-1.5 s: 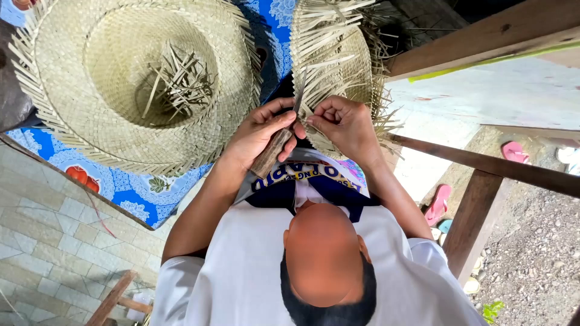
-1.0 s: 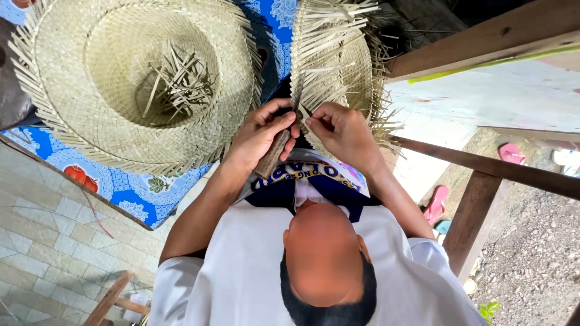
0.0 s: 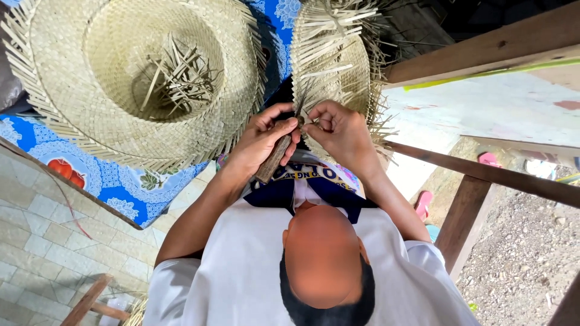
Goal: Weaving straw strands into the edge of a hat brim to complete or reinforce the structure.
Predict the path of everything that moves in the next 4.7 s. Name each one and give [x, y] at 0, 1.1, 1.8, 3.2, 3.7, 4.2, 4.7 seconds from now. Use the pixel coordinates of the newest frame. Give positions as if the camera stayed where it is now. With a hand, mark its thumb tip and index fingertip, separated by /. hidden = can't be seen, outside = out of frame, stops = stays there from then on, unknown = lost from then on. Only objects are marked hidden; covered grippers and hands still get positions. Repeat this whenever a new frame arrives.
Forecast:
short straw strip: [311, 122] [315, 108] hidden hidden hidden hidden hidden
left hand: [296, 122]/[302, 112] [288, 124]/[293, 113] [301, 117]/[311, 107] [297, 124]/[296, 133] [303, 117]/[314, 102] [300, 122]/[310, 111] [301, 124]/[307, 111]
right hand: [308, 129]/[311, 120] [318, 114]/[314, 109] [318, 127]/[324, 125] [219, 76]/[211, 46] [325, 124]/[329, 121] [317, 126]/[321, 124] [321, 122]/[319, 121]

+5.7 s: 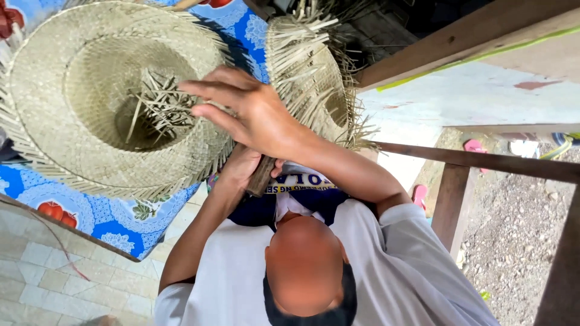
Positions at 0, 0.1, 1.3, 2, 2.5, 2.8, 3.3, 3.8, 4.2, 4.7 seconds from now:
wooden-handled knife: [266, 166] [269, 156] [276, 156] [276, 159] [270, 162] [278, 156] [280, 156] [278, 156] [276, 160] [268, 165]
short straw strip: hidden hidden [298, 127] [283, 128] hidden hidden hidden hidden hidden hidden
short straw strip: hidden hidden hidden hidden hidden [310, 127] [301, 127] [301, 129] [288, 121] [189, 117]
left hand: [279, 136]/[285, 129] [278, 136]/[285, 128] [285, 136]/[289, 125] [284, 136]/[287, 124] [280, 138]/[282, 156] [286, 135]/[293, 121] [288, 136]/[293, 124] [287, 136]/[291, 125] [284, 136]/[286, 121] [278, 137]/[277, 149]
right hand: [195, 106]/[181, 87] [251, 101]/[244, 91] [304, 133]/[304, 129] [297, 130]/[291, 133] [205, 108]/[187, 85] [321, 133]/[321, 127] [307, 133]/[309, 130] [310, 135]/[311, 135] [289, 128]/[287, 134] [209, 122]/[202, 89]

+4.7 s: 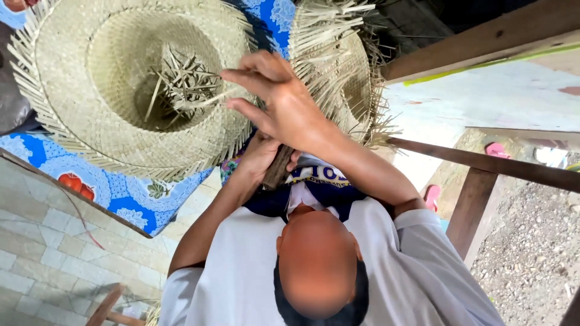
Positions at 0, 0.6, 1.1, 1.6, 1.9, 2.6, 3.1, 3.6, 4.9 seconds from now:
wooden-handled knife: [284, 155] [292, 148] [292, 150] [289, 149] [288, 150] [285, 149] [287, 142] [286, 148] [281, 151]
short straw strip: hidden [316, 121] [315, 119] [306, 113] [306, 115] hidden hidden hidden hidden
short straw strip: hidden hidden hidden hidden hidden hidden [317, 122] [311, 121] [254, 78]
left hand: [296, 126]/[294, 138] [303, 127]/[310, 112] [301, 129]/[307, 117] [299, 125]/[301, 110] [298, 128]/[301, 113] [295, 130]/[299, 115] [298, 121]/[306, 108] [296, 128]/[306, 113] [292, 128]/[295, 117]
right hand: [229, 105]/[224, 71] [322, 128]/[323, 127] [322, 127]/[323, 125] [309, 114]/[308, 117] [308, 118]/[307, 122] [316, 60]/[316, 67] [326, 127]/[329, 122] [317, 126]/[317, 123] [266, 87]/[268, 78]

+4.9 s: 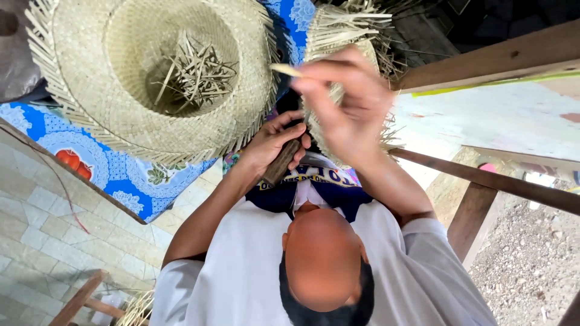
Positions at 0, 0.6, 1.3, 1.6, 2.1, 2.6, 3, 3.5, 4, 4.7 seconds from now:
short straw strip: hidden hidden hidden hidden hidden [331, 123] [324, 120] [323, 119] [318, 120] hidden
left hand: [305, 126]/[308, 116] [311, 126]/[320, 114] [311, 132]/[318, 120] [309, 132]/[313, 119] [303, 130]/[305, 129] [313, 124]/[319, 113] [309, 125]/[317, 115] [310, 126]/[316, 117] [310, 126]/[313, 116] [300, 128]/[304, 118]
right hand: [297, 80]/[299, 72] [336, 133]/[340, 129] [335, 131]/[335, 129] [328, 132]/[324, 131] [259, 75]/[252, 60] [343, 129]/[345, 125] [331, 128]/[333, 127] [332, 128]/[334, 127] [324, 128]/[324, 128] [298, 93]/[286, 82]

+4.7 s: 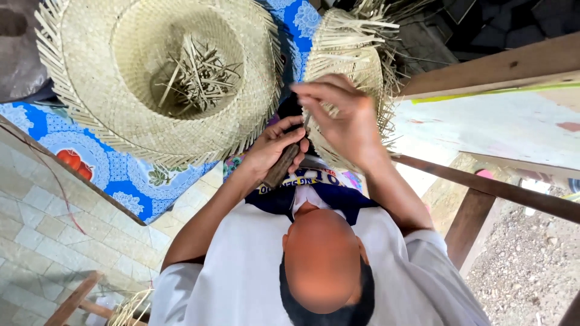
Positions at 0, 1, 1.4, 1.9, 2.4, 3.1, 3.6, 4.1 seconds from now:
wooden-handled knife: [291, 151] [313, 143] [314, 143] [312, 145] [301, 149] [300, 152] [283, 156] [211, 142]
thin straw strip: hidden [331, 126] [332, 126] [330, 125] [322, 126] [318, 127] [269, 73] hidden
left hand: [304, 132]/[307, 122] [316, 126]/[324, 119] [316, 127]/[321, 121] [315, 128]/[319, 122] [307, 130]/[308, 121] [310, 133]/[311, 125] [296, 131]/[297, 125] [215, 98]/[221, 78]
right hand: [303, 98]/[292, 87] [340, 133]/[339, 130] [340, 132]/[340, 130] [337, 131]/[339, 133] [328, 129]/[332, 135] [322, 131]/[323, 131] [283, 76]/[279, 72] outside

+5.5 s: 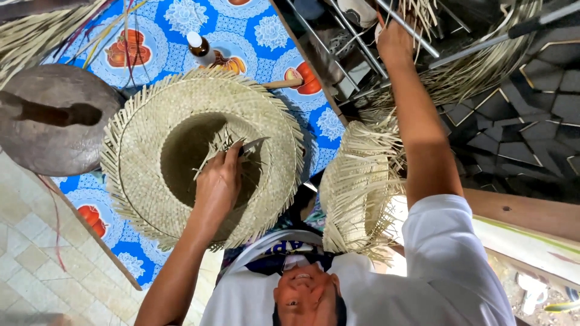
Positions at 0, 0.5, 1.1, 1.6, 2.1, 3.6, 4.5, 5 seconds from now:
wooden-handled knife: [239, 151] [234, 151] [230, 201] stops
black glasses case with orange zipper: [381, 25] [382, 46] [358, 152] [368, 184] [296, 233] [296, 223] [294, 218] [292, 77]
red-framed eyeglasses: hidden hidden hidden hidden hidden [291, 221] [262, 226] [248, 254]
left hand: [236, 162]/[239, 143] [234, 159]/[233, 140] [323, 210]/[329, 189] [335, 240]/[324, 251] [255, 198]/[255, 217] [284, 231]/[282, 227] [244, 240]/[244, 230] [239, 258]/[249, 241]
right hand: [385, 29]/[393, 23] [373, 49]/[401, 36] [383, 169]/[343, 147] [387, 196]/[355, 180] [294, 255]/[302, 226] [311, 235]/[306, 212] [294, 232]/[310, 199] [287, 63]/[303, 79]

